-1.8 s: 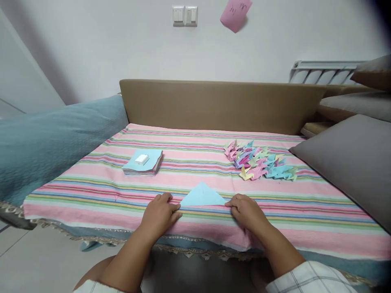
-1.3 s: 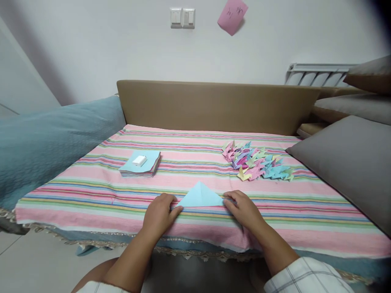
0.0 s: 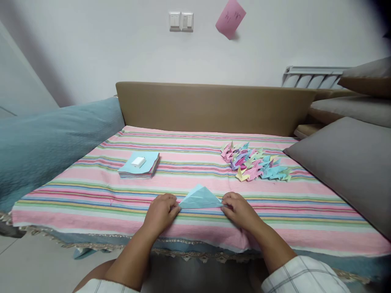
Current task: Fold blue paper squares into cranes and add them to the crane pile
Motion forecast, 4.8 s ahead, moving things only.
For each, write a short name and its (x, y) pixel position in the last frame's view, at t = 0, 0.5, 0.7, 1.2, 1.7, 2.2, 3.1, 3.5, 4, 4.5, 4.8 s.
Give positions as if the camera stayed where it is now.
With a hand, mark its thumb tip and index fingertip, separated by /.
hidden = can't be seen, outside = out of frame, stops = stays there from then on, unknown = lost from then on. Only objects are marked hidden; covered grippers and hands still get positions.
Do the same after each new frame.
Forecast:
light blue origami paper: (200, 199) (204, 198) (204, 200) (201, 203) (201, 200) (201, 197) (208, 203) (208, 205) stops
left hand: (179, 207)/(179, 210) (179, 191)/(175, 197) (184, 193)/(178, 199) (185, 199)/(181, 189) (191, 201)/(184, 184) (194, 203)/(189, 187) (204, 228)/(201, 216) (200, 225)/(202, 215) (202, 224)/(203, 216) (194, 215)/(200, 200) (193, 214)/(199, 195)
right hand: (224, 208)/(221, 206) (229, 191)/(228, 194) (223, 192)/(224, 194) (215, 202)/(209, 198) (209, 207)/(203, 202) (207, 203)/(201, 198) (213, 207)/(211, 210) (212, 207)/(210, 207) (212, 208)/(210, 208) (210, 211)/(202, 205) (208, 212)/(200, 206)

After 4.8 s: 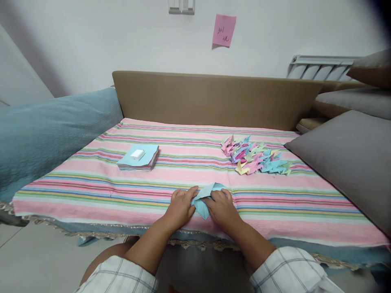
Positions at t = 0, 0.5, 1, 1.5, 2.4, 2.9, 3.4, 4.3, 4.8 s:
left hand: (191, 206)/(198, 188) (191, 208)/(195, 189) (194, 206)/(196, 192) (193, 207)/(199, 197) (196, 206)/(197, 202) (199, 214)/(201, 204) (197, 202)/(197, 197) (194, 202)/(193, 199) (193, 206)/(197, 193)
right hand: (207, 204)/(199, 198) (203, 206)/(203, 203) (202, 209)/(204, 203) (203, 208)/(205, 205) (204, 211)/(203, 210) (213, 211)/(209, 214) (219, 192)/(219, 179) (213, 199)/(208, 192) (208, 219)/(203, 197)

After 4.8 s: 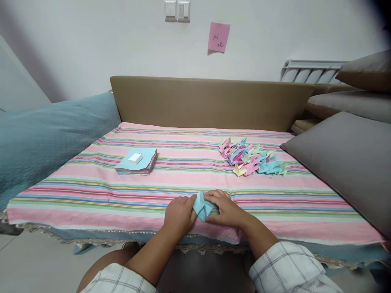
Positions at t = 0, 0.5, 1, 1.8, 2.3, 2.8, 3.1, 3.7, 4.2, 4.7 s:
light blue origami paper: (203, 207) (204, 206) (204, 206) (203, 205) (199, 205) (209, 249) (209, 241) (207, 199) (199, 193) (197, 199)
left hand: (192, 209)/(196, 196) (194, 215)/(202, 202) (197, 219)/(203, 203) (195, 222)/(205, 210) (202, 200)/(202, 200) (216, 229)/(207, 228) (215, 219)/(206, 218) (206, 191)/(201, 193) (199, 192)/(190, 181) (189, 197)/(191, 190)
right hand: (207, 221)/(202, 200) (215, 207)/(210, 209) (214, 203)/(209, 200) (209, 206)/(208, 198) (206, 201)/(207, 197) (221, 237)/(220, 233) (215, 226)/(214, 220) (205, 185)/(206, 186) (207, 186)/(211, 187) (208, 198)/(208, 197)

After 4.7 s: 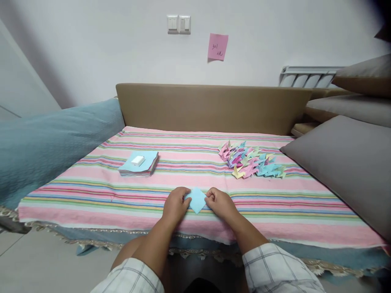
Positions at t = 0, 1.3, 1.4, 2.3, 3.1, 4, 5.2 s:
left hand: (188, 198)/(191, 191) (193, 205)/(193, 199) (195, 206)/(195, 198) (196, 203)/(200, 196) (200, 215)/(200, 196) (202, 208)/(197, 196) (203, 212)/(204, 199)

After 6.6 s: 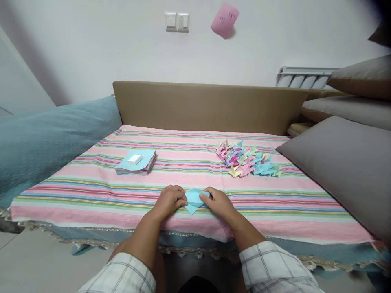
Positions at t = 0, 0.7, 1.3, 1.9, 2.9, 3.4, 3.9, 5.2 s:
light blue origami paper: (195, 199) (196, 197) (198, 197) (200, 200) (205, 199) (204, 200) (202, 201) (200, 200)
left hand: (187, 203)/(187, 203) (197, 208)/(197, 206) (198, 204)/(198, 189) (200, 204)/(202, 196) (201, 200)/(204, 200) (200, 200)/(203, 200) (198, 202)/(202, 203) (193, 205)/(199, 207)
right hand: (201, 195)/(203, 197) (201, 192)/(203, 196) (206, 196)/(204, 196) (207, 196)/(205, 194) (214, 197)/(207, 198) (208, 200)/(208, 200) stops

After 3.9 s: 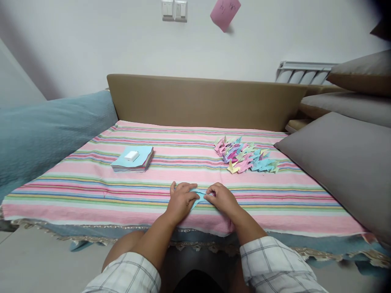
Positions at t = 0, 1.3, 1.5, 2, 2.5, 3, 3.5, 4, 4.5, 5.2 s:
left hand: (196, 199)/(200, 199) (191, 202)/(197, 203) (196, 208)/(201, 204) (202, 225)/(200, 204) (195, 222)/(193, 202) (183, 200)/(184, 197) (180, 196)/(179, 198) (179, 196)/(178, 196) (187, 209)/(194, 207) (198, 222)/(202, 202)
right hand: (206, 196)/(207, 195) (205, 197)/(205, 187) (205, 197)/(205, 187) (204, 197)/(204, 187) (205, 198)/(204, 188) (205, 198)/(204, 188) (205, 198)/(204, 189) (205, 198)/(204, 188) (205, 198)/(204, 189) (208, 196)/(215, 201)

